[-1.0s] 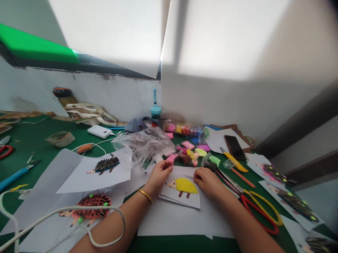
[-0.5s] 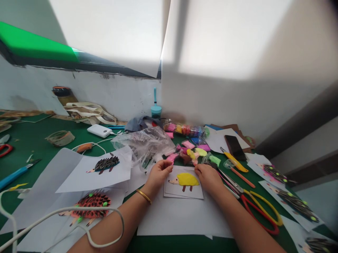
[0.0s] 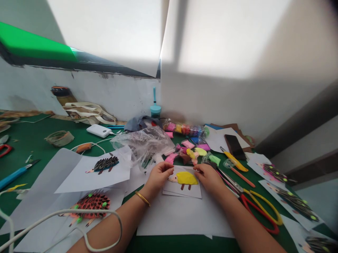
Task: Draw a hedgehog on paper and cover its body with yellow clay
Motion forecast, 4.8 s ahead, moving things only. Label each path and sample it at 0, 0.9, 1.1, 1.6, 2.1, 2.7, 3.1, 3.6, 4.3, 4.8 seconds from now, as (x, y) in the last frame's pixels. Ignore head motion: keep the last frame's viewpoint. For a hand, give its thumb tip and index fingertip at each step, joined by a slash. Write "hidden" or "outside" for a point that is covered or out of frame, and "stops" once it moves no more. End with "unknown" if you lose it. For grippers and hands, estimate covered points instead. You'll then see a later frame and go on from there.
left hand: (175, 170)/(173, 167) (181, 175)/(179, 169) (184, 178)/(184, 174) (178, 170)/(182, 175) (169, 192)/(171, 194) (166, 191)/(168, 194) (166, 190)/(168, 193) (171, 192)/(174, 192) (170, 195)/(177, 191) (171, 195)/(177, 192)
right hand: (196, 172)/(193, 170) (185, 180)/(182, 176) (181, 183)/(181, 181) (185, 180)/(183, 183) (183, 195)/(177, 193) (183, 193)/(174, 190) (185, 195)/(174, 190) (185, 195)/(179, 193) (182, 196)/(179, 194) (184, 198)/(176, 193)

